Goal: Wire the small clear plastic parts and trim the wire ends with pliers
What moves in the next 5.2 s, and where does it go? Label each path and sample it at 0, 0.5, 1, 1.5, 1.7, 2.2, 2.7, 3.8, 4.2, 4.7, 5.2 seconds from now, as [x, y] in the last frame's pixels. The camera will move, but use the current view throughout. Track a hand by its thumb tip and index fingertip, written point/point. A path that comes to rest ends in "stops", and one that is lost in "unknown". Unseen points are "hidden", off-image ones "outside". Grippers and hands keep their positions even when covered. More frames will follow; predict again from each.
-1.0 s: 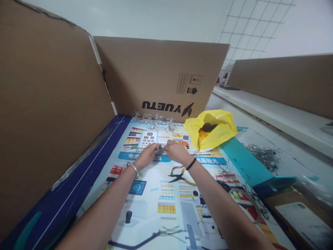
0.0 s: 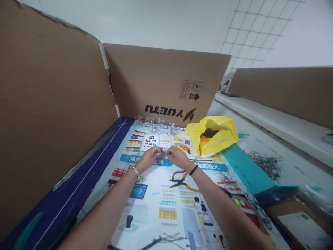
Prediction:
bundle of thin multicolored wires: [190, 162] [191, 163] [191, 163] [193, 162] [193, 162] [193, 162] [192, 162] [183, 172] stops
right hand: [169, 156]/[168, 155] [168, 154]/[168, 155] [169, 153]/[168, 154] [166, 153]/[170, 154] [167, 154]/[169, 151] [164, 157]/[166, 155] [165, 156]/[166, 156] [164, 156]/[166, 153] [165, 153]/[167, 151] [165, 153]/[167, 150] [163, 158]/[165, 154]

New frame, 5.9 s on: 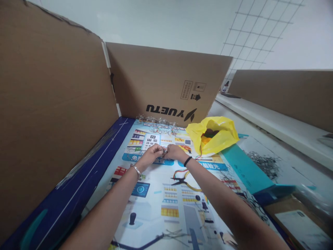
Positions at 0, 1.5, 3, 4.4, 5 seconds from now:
bundle of thin multicolored wires: [184, 172] [186, 174] [187, 180] [186, 176] [186, 174]
right hand: [165, 158]/[167, 153] [172, 157]/[172, 160] [168, 160]/[170, 162] [168, 157]/[168, 157] [171, 152]/[166, 153]

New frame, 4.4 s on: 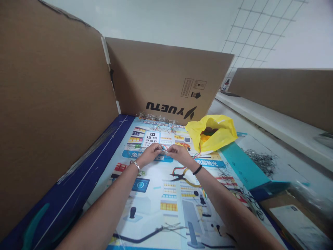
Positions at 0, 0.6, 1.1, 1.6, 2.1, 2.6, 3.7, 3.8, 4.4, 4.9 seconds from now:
right hand: [168, 154]/[168, 154] [171, 149]/[166, 150] [169, 151]/[166, 152] [169, 151]/[166, 151] [169, 153]/[165, 150] [169, 153]/[164, 150] [170, 152]/[165, 149] [170, 152]/[165, 149] [168, 149]/[163, 148] [168, 150]/[162, 148]

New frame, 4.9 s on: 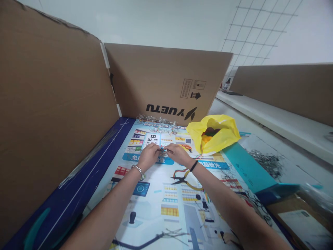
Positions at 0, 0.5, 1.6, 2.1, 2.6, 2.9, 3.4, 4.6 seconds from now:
right hand: [168, 152]/[163, 150] [168, 152]/[163, 147] [167, 151]/[164, 148] [167, 153]/[164, 149] [168, 150]/[164, 148] [169, 152]/[165, 149] [169, 152]/[165, 148] [166, 158]/[163, 162]

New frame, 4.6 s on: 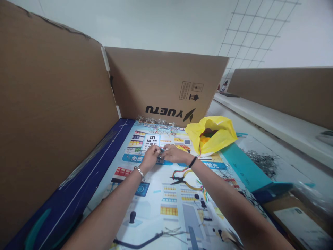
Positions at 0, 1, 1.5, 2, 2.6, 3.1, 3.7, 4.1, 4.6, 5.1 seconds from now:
small clear plastic part: [161, 152] [162, 151] [164, 152] [163, 151] [162, 150] [162, 151] [166, 150] [167, 150] stops
left hand: [159, 152]/[159, 153] [159, 151]/[159, 152] [162, 153]/[160, 154] [161, 152]/[160, 153] [159, 151]/[160, 152] [159, 151]/[159, 153] [162, 152]/[164, 155] [163, 151]/[166, 153] stops
right hand: [165, 158]/[162, 163] [170, 154]/[162, 153] [171, 156]/[163, 160] [172, 155]/[166, 155] [171, 153]/[165, 151] [171, 154]/[164, 154] [174, 157]/[164, 157] [176, 155]/[165, 152] [178, 156]/[169, 152] [178, 155]/[170, 146]

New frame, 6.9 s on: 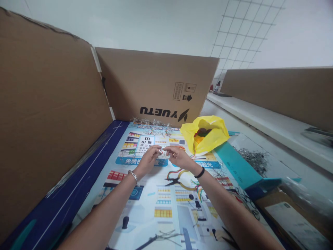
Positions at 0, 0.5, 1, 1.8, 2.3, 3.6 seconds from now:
right hand: [172, 157]/[163, 150] [173, 157]/[165, 156] [175, 156]/[167, 155] [174, 155]/[170, 154] [174, 162]/[169, 161] [171, 157]/[168, 151]

